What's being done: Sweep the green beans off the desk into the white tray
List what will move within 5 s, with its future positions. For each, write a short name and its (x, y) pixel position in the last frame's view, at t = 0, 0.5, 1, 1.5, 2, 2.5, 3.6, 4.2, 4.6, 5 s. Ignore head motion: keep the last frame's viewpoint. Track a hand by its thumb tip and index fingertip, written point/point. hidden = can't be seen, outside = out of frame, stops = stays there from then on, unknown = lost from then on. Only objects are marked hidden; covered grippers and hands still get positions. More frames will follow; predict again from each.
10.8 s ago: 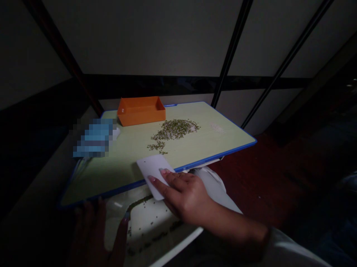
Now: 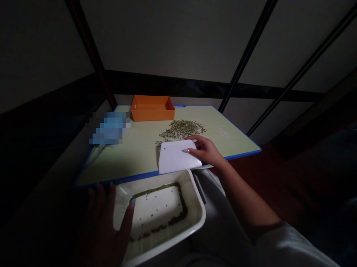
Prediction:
white plastic scraper: (178, 156) (186, 137) (189, 134) (186, 140) (186, 142) (183, 144) (192, 137) (185, 142) stops
right hand: (185, 151)/(186, 142) (196, 134)/(199, 133) (201, 130)/(199, 130) (197, 135)/(194, 134) (195, 136)/(194, 137) (193, 139)/(194, 142) (202, 136)/(199, 136) (196, 139)/(192, 138) stops

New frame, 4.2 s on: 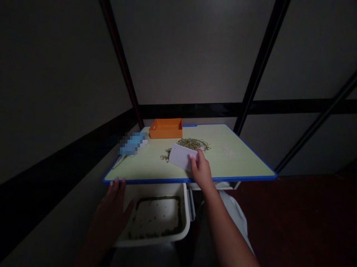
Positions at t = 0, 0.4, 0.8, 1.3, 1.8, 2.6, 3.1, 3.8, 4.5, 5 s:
white plastic scraper: (183, 158) (183, 159) (182, 159) (185, 158) (180, 157) (178, 160) (176, 164) (182, 163) (180, 163) (178, 163)
right hand: (192, 156)/(190, 154) (191, 156)/(190, 155) (190, 157)/(189, 156) (193, 155)/(192, 155) (188, 157)/(188, 155) (186, 158)/(185, 158) (184, 162)/(183, 162) (190, 161)/(190, 160) (188, 161)/(188, 159) (186, 162)/(186, 160)

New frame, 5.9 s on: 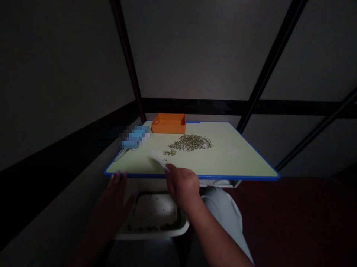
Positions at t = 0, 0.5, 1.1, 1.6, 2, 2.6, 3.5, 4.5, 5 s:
white plastic scraper: (160, 161) (153, 172) (157, 175) (160, 174) (165, 168) (175, 159) stops
right hand: (169, 173)/(165, 167) (160, 186)/(150, 174) (164, 188)/(155, 174) (167, 187)/(158, 173) (173, 184)/(164, 168) (183, 165)/(177, 160) (184, 164)/(179, 163) (183, 162)/(181, 164) (182, 162)/(180, 165)

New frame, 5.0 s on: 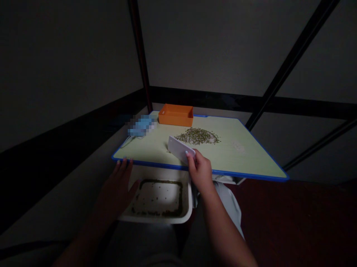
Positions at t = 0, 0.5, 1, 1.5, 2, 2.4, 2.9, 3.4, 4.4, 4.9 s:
white plastic scraper: (181, 150) (176, 151) (171, 157) (171, 158) (175, 153) (190, 144) (192, 143) (186, 146) (183, 145) (186, 145)
left hand: (137, 180)/(131, 162) (137, 180)/(131, 162) (137, 179)/(131, 162) (137, 179)/(131, 162) (137, 180)/(131, 162) (133, 181)/(130, 163) (124, 180)/(125, 162) (136, 181)/(126, 163) (138, 179)/(129, 161) (134, 178)/(130, 161)
right hand: (188, 154)/(185, 157) (184, 154)/(182, 158) (182, 157)/(183, 163) (182, 158)/(183, 164) (186, 154)/(185, 160) (203, 144)/(198, 143) (203, 145)/(198, 146) (194, 147)/(191, 152) (194, 141)/(192, 143) (196, 141)/(193, 142)

